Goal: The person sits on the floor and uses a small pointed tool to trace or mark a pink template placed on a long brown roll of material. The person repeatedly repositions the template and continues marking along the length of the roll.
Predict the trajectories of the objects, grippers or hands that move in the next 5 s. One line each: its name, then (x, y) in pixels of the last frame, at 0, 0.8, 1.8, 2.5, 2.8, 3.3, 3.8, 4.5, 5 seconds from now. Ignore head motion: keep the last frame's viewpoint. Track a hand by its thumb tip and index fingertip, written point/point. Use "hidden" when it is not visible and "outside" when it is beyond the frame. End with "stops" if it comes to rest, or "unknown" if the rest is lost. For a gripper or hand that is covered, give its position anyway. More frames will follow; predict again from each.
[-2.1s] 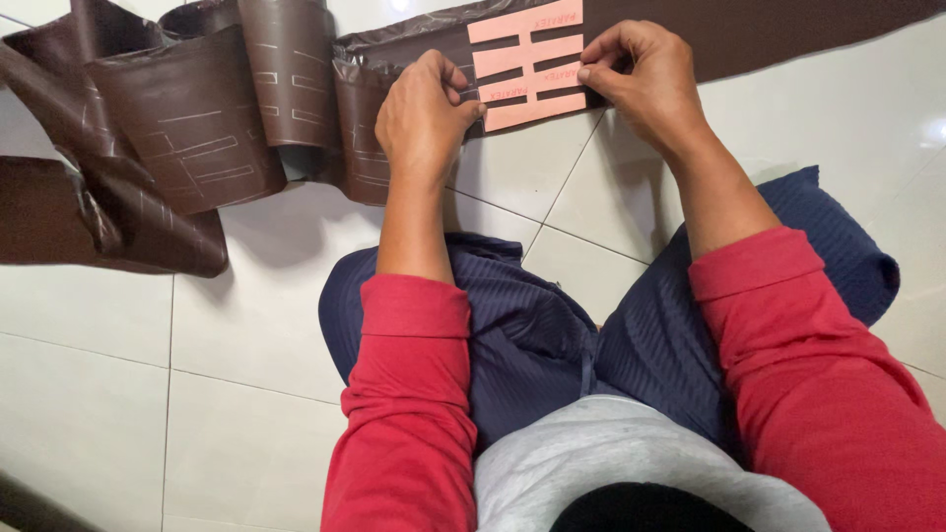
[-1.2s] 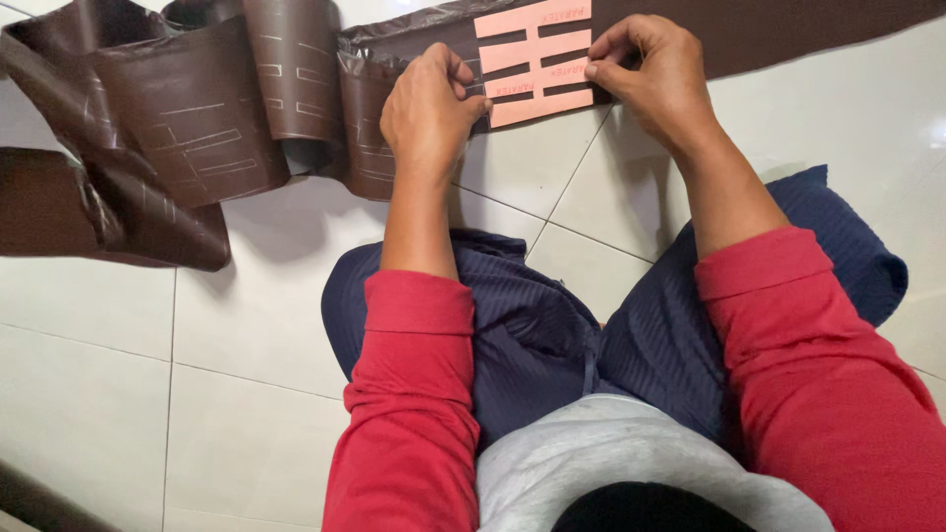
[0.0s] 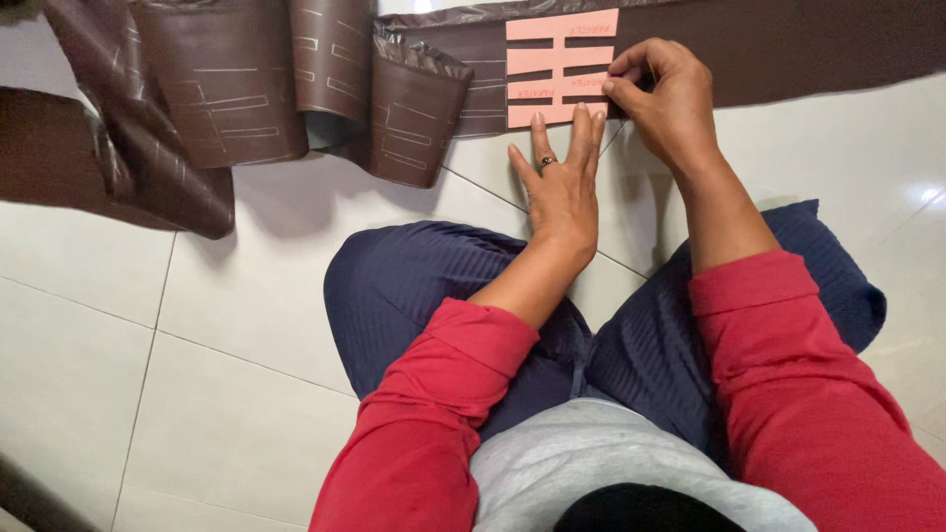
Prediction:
thin yellow pointed marking tool: hidden (580, 97) (646, 55) (521, 123) (518, 123) (524, 103) (558, 92) (523, 95) (529, 84)
left hand: (577, 181)/(597, 112) (586, 179)/(589, 116) (580, 162)/(581, 105) (585, 185)/(569, 124) (585, 186)/(572, 127) (582, 183)/(572, 124) (580, 187)/(573, 134) (581, 187)/(569, 136) (577, 183)/(564, 134)
right hand: (610, 83)/(621, 71) (571, 93)/(565, 95) (682, 30)/(659, 35) (537, 119)/(540, 116) (536, 119)/(539, 113) (543, 103)/(542, 97) (566, 83)/(573, 89) (536, 96)/(540, 93) (543, 90)/(544, 85)

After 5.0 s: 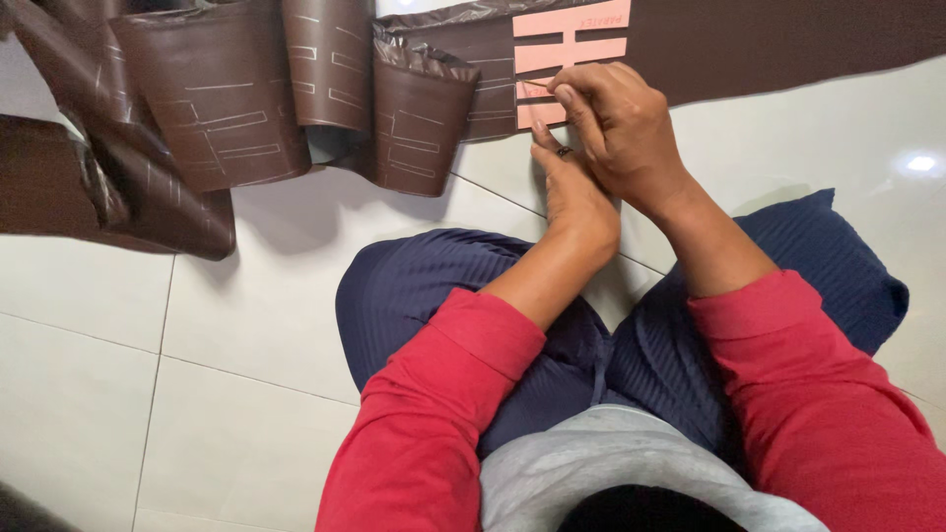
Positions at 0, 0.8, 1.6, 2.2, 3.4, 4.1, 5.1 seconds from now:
thin yellow pointed marking tool: (547, 86) (546, 73) (530, 65) (572, 48) (649, 40) (645, 57) (592, 68)
left hand: (589, 182)/(574, 131) (596, 185)/(584, 147) (598, 187)/(587, 145) (596, 170)/(582, 135) (587, 161)/(576, 111) (587, 165)/(576, 115) (582, 173)/(576, 120)
right hand: (562, 91)/(563, 86) (561, 75)/(563, 71) (537, 75)/(547, 73) (587, 51)/(588, 51) (674, 39)/(671, 48) (670, 52)/(669, 59) (603, 76)/(608, 80)

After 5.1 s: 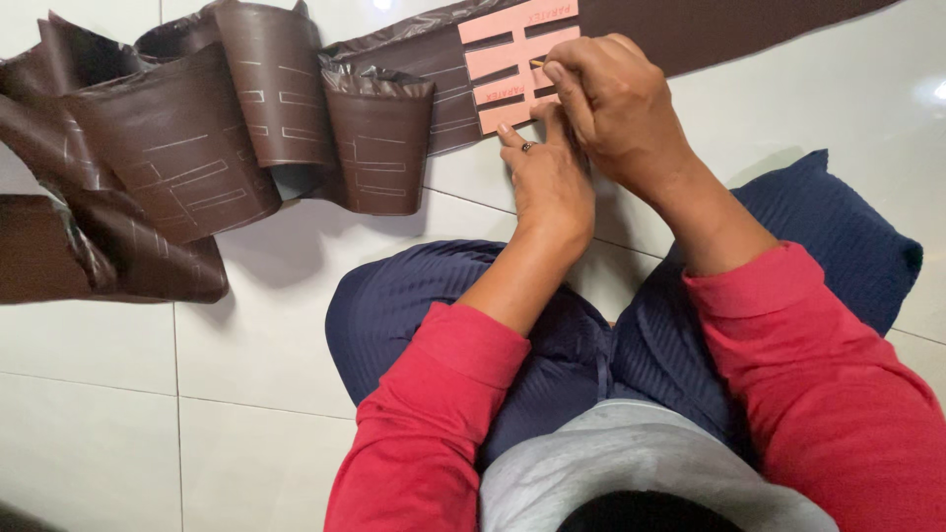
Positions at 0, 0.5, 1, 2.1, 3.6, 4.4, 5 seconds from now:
pink slotted paper template: (523, 64) (523, 64) (523, 64) (523, 64) (523, 64) (523, 64) (698, 26)
thin yellow pointed marking tool: (544, 64) (598, 55) (598, 80) (604, 88) (580, 122) (618, 102) (689, 106)
left hand: (559, 166)/(546, 113) (560, 160)/(543, 111) (563, 166)/(545, 105) (559, 164)/(545, 113) (535, 97)/(542, 91) (501, 101)/(519, 41) (576, 128)/(525, 55)
right hand: (556, 70)/(563, 72) (621, 50)/(621, 58) (617, 74)/(620, 82) (627, 85)/(626, 89) (608, 134)/(595, 123) (631, 101)/(631, 95) (756, 31)/(761, 20)

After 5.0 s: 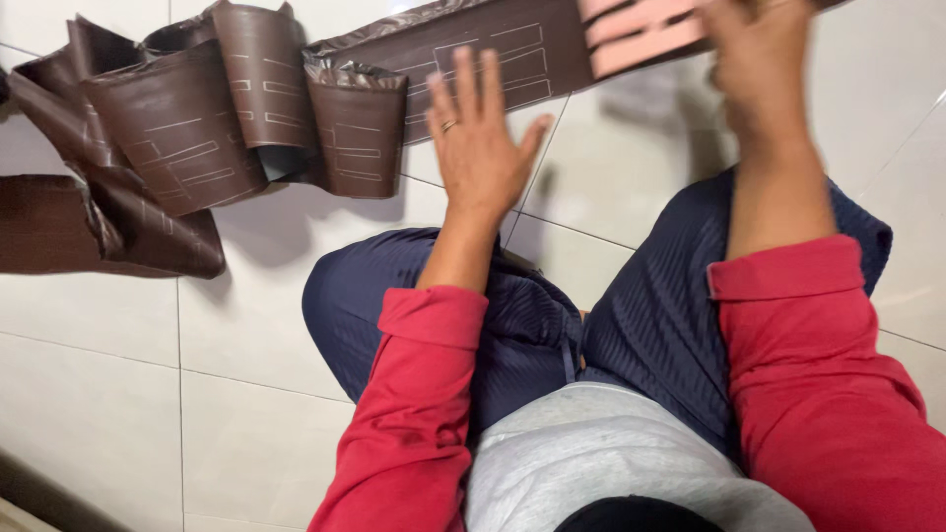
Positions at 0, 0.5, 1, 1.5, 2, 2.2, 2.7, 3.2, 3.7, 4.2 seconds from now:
pink slotted paper template: (650, 18) (635, 19) outside (554, 63) (553, 66) (554, 68) (550, 69) stops
long brown strip of leather-like material: (359, 127) (248, 158) (354, 168) stops
thin yellow pointed marking tool: (652, 96) (707, 99) (670, 114) (632, 129) (624, 129) (624, 128) hidden hidden hidden hidden
left hand: (542, 119)/(488, 49) (347, 114)/(300, 73) (499, 143)/(463, 93) (490, 94)/(472, 89) (505, 125)/(480, 109) stops
right hand: (714, 22)/(717, 11) (700, 10)/(694, 16) outside (609, 71)/(604, 78) (605, 79)/(602, 80) (606, 78)/(602, 78) (604, 77)/(600, 81) (617, 87)/(637, 78) stops

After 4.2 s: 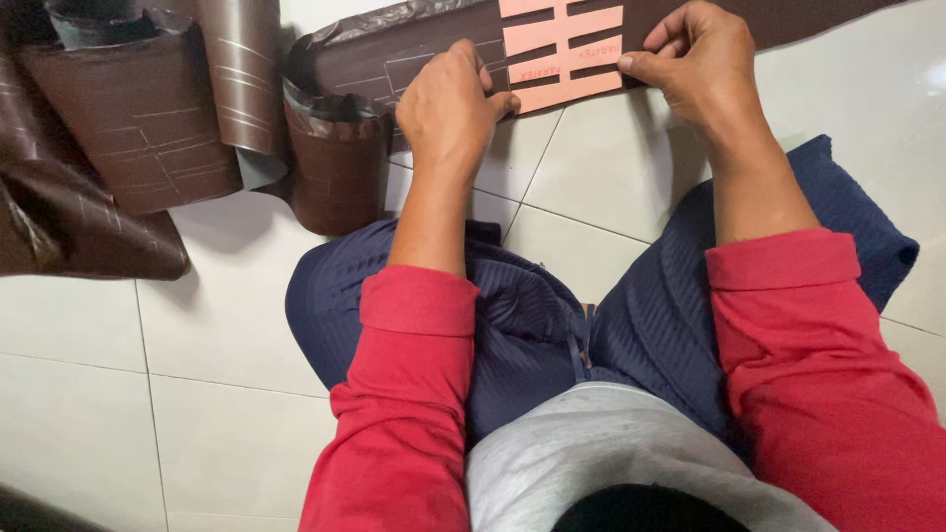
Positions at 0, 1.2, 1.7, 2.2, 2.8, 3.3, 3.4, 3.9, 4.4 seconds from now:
thin yellow pointed marking tool: hidden hidden hidden hidden (654, 76) (527, 105) (526, 104) (527, 115) (550, 94)
left hand: (512, 104)/(476, 87) (512, 103)/(475, 89) (511, 102)/(476, 89) (575, 141)/(577, 96) (578, 143)/(603, 82) (600, 168)/(594, 125) (599, 168)/(591, 128) (599, 157)/(597, 104) (590, 166)/(584, 118)
right hand: (629, 60)/(656, 47) (628, 60)/(653, 48) (627, 61)/(653, 49) (625, 64)/(654, 53) (723, 59)/(676, 83) (548, 114)/(547, 109) (543, 114)/(544, 109) (542, 120)/(544, 116) (572, 97)/(573, 99)

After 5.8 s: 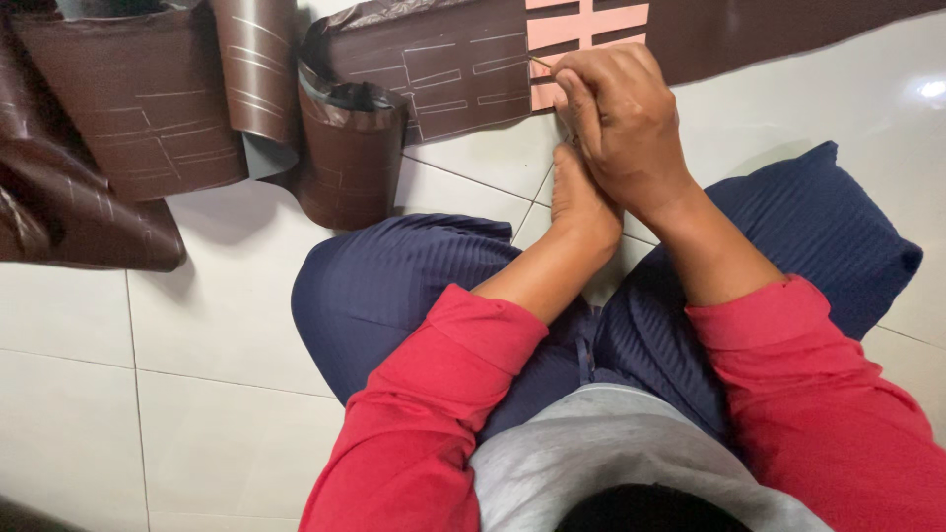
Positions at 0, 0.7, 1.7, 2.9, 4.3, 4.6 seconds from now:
thin yellow pointed marking tool: (548, 65) (599, 43) (547, 40) (572, 23) (672, 6) (669, 17)
left hand: (605, 174)/(603, 132) (597, 150)/(589, 98) (602, 164)/(602, 117) (600, 166)/(599, 111) (606, 167)/(612, 86) (604, 172)/(610, 88)
right hand: (570, 77)/(568, 76) (626, 42)/(626, 52) (566, 47)/(567, 46) (602, 25)/(598, 34) (712, 1)/(697, 17) (703, 7)/(695, 27)

